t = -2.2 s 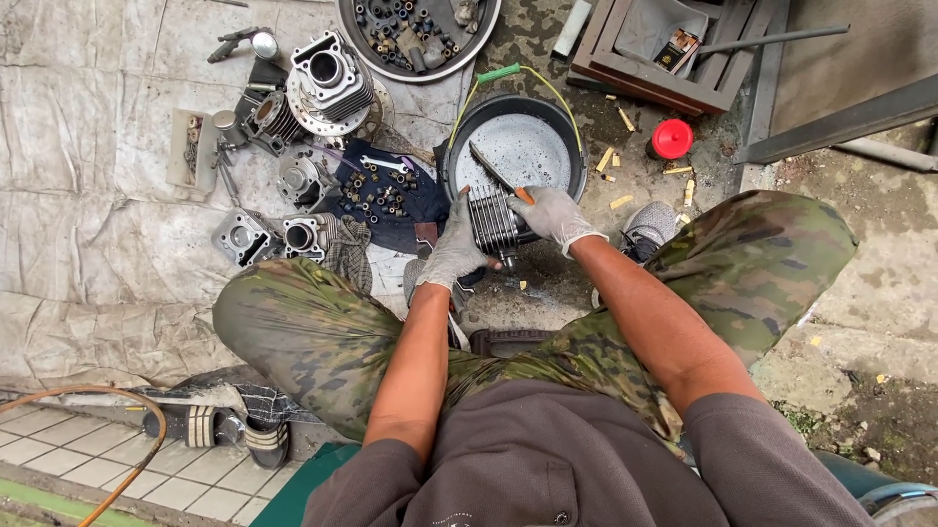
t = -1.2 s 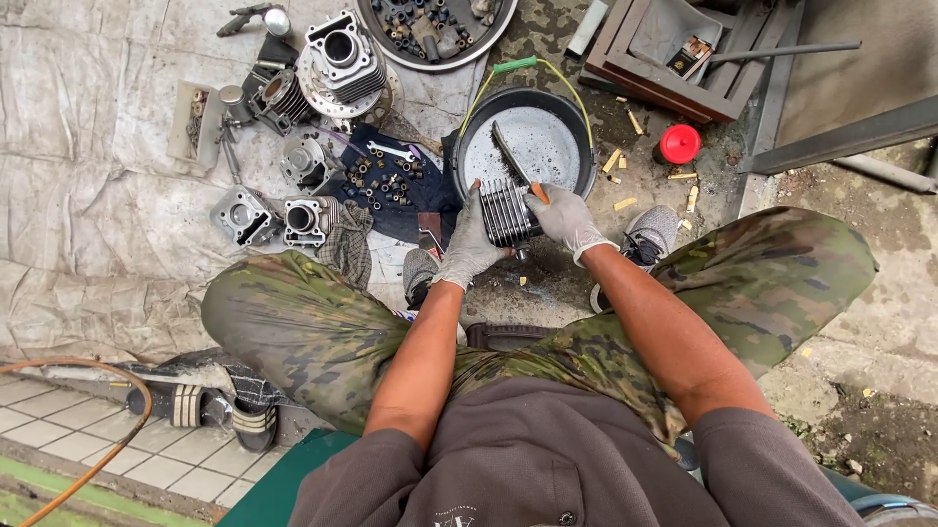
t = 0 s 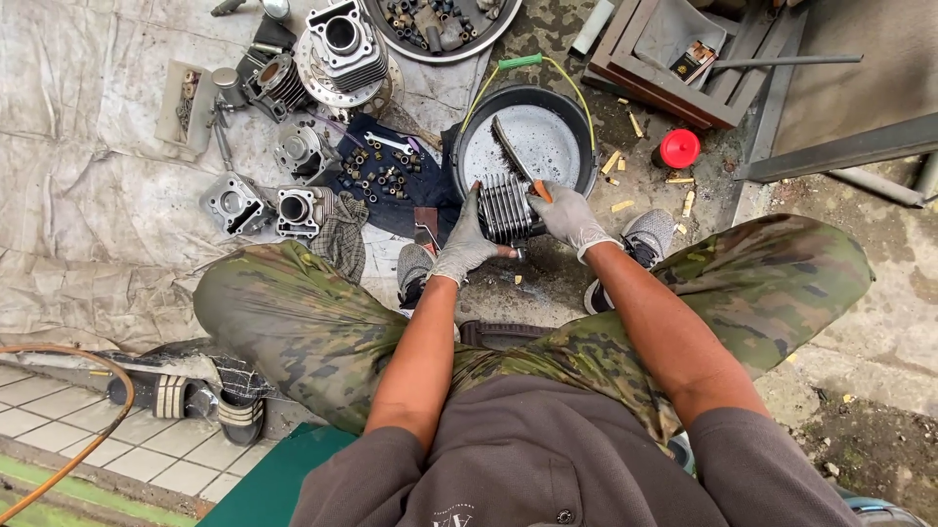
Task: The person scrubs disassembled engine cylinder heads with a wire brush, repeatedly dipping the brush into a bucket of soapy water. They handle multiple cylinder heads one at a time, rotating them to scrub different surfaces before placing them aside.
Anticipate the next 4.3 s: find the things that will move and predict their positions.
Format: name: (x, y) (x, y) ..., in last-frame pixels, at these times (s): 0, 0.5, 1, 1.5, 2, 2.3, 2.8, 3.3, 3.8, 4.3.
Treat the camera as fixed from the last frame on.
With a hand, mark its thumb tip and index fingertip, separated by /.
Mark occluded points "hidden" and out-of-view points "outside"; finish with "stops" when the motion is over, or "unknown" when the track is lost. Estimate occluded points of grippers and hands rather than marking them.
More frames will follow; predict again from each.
wire brush with orange handle: (520, 161) (520, 160) (519, 161) (518, 161) (507, 170) (505, 169) (522, 166) (530, 180) (521, 198) (519, 198)
finned engine cylinder block: (506, 209) (505, 206) (504, 207) (503, 206) (494, 227) (489, 230) (485, 223) (481, 225) (473, 230) (474, 230)
left hand: (517, 257)/(476, 181) (520, 250)/(477, 183) (518, 251)/(475, 177) (517, 217)/(479, 176) (514, 216)/(465, 192) (497, 218)/(461, 192) (471, 209)/(455, 201) (465, 219)/(456, 211) (449, 222)/(451, 220) (448, 219)/(441, 222)
right hand: (520, 203)/(529, 186) (529, 200)/(538, 185) (531, 200)/(538, 186) (529, 201)/(538, 185) (510, 213)/(518, 198) (509, 211)/(517, 197) (531, 202)/(538, 194) (531, 211)/(538, 213) (527, 224)/(540, 227) (529, 215)/(537, 231)

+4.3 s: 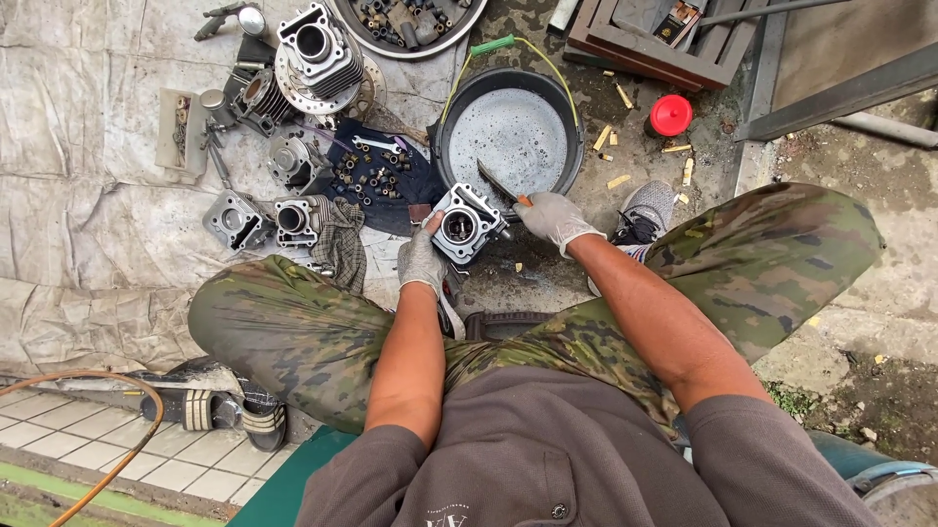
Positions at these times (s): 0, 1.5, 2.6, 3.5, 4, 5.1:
wire brush with orange handle: (504, 187) (505, 178) (503, 179) (518, 159) (543, 155) (544, 139)
finned engine cylinder block: (463, 224) (467, 220) (472, 218) (452, 204) (400, 175) (400, 107)
left hand: (435, 216)/(431, 220) (441, 207)/(422, 219) (461, 202)/(446, 208) (426, 189)/(413, 195) (373, 182)/(364, 194) (375, 104)/(356, 120)
right hand: (515, 203)/(527, 218) (519, 194)/(530, 205) (516, 197)/(530, 205) (527, 180)/(537, 182) (560, 183)/(570, 177) (565, 165)/(575, 167)

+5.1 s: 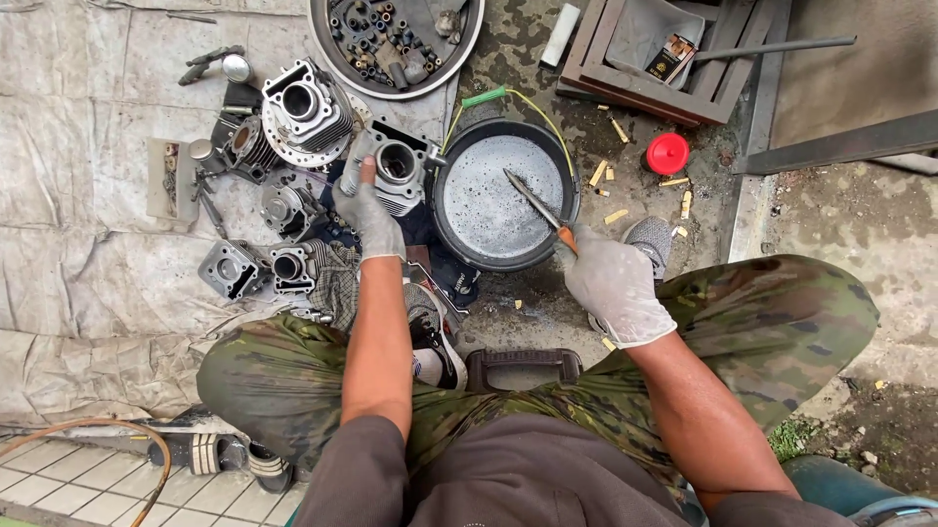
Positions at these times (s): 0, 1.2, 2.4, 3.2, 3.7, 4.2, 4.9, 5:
wire brush with orange handle: (542, 211) (548, 225) (534, 219) (533, 224) stops
finned engine cylinder block: (396, 168) (403, 144) (416, 155) stops
left hand: (370, 167)/(352, 180) (384, 138)/(377, 162) (317, 160)/(345, 156) (340, 252)/(290, 200) (326, 302)/(316, 311) (369, 296)/(352, 294) (353, 296)/(350, 293) (351, 298)/(341, 293)
right hand: (564, 242)/(575, 237) (567, 260)/(584, 250) (558, 248)/(568, 234) (557, 255)/(567, 239) (547, 243)/(561, 233) stops

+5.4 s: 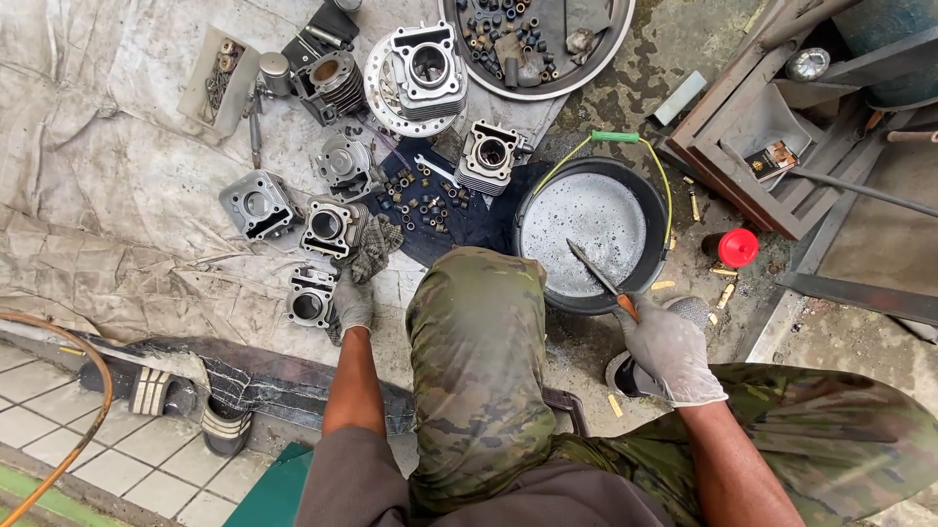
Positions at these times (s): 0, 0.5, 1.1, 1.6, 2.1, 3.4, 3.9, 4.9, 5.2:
wire brush with orange handle: (602, 278) (606, 278) (605, 277) (604, 269) (606, 269) (637, 273) (646, 289) (653, 259) (638, 273)
small smooth silver cylinder block: (346, 165) (346, 165) (346, 165) (346, 165) (348, 164) (415, 187) (530, 310) (545, 281) (554, 288)
dirty checkered rag: (374, 246) (371, 250) (394, 267) stops
left hand: (361, 278)/(358, 269) (364, 282)/(368, 266) (373, 218)/(328, 195) (367, 194)/(347, 180) (348, 188)/(337, 187) (417, 174)/(403, 150) (531, 288)/(525, 278) (537, 257)/(529, 258) (553, 263)/(544, 267)
right hand: (621, 308)/(628, 299) (625, 309)/(633, 301) (624, 305)/(633, 296) (623, 302)/(631, 294) (623, 301)/(634, 293) (656, 305)/(658, 292) (661, 325)/(664, 310) (658, 307)/(657, 288) (639, 311)/(640, 306)

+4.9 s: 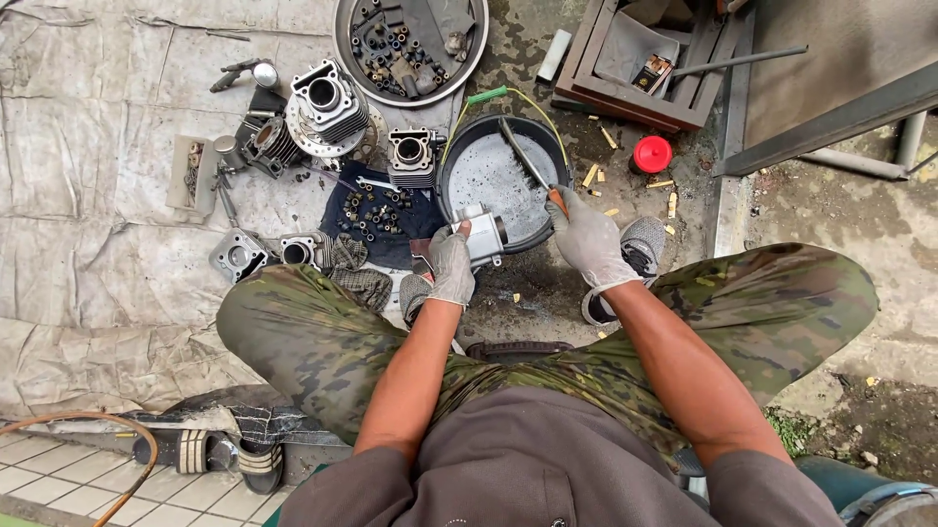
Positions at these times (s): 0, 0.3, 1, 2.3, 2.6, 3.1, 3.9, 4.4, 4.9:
wire brush with orange handle: (533, 167) (541, 191) (511, 222) (495, 224) (489, 220) (480, 226) (510, 210) (490, 227) (488, 204)
small smooth silver cylinder block: (481, 234) (482, 233) (486, 231) (474, 231) (453, 232) (455, 234) (450, 235) (459, 234) (473, 236)
left hand: (469, 218)/(466, 223) (477, 214)/(474, 221) (478, 213)/(464, 222) (472, 264)/(444, 204) (467, 261)/(426, 208) (467, 265)/(426, 209) (461, 266)/(422, 209) (472, 264)/(430, 205) (479, 266)/(449, 202)
right hand: (550, 203)/(555, 194) (550, 220)/(560, 222) (521, 256)/(530, 242) (515, 254)/(517, 242) (506, 250)/(510, 240) (488, 252)/(493, 253) (529, 242)/(537, 239) (505, 256)/(513, 249) (485, 239)/(503, 232)

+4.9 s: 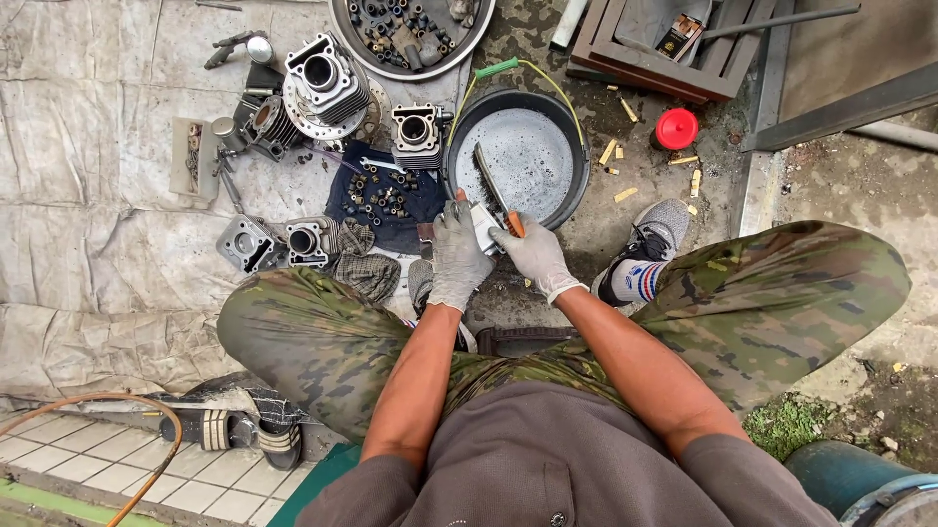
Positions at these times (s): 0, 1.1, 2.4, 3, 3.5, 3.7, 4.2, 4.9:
wire brush with orange handle: (498, 192) (502, 177) (496, 180) (529, 229) (506, 220) (502, 242) (501, 234) (498, 245)
left hand: (489, 257)/(456, 191) (503, 252)/(457, 181) (462, 229)/(448, 224) (467, 230)/(439, 218) (463, 222)/(446, 214) stops
right hand: (494, 231)/(514, 221) (502, 219)/(516, 202) (503, 220)/(515, 202) (544, 264)/(548, 245) (521, 258)/(519, 232) (521, 280)/(515, 255) (506, 269)/(504, 245) (519, 285)/(511, 260)

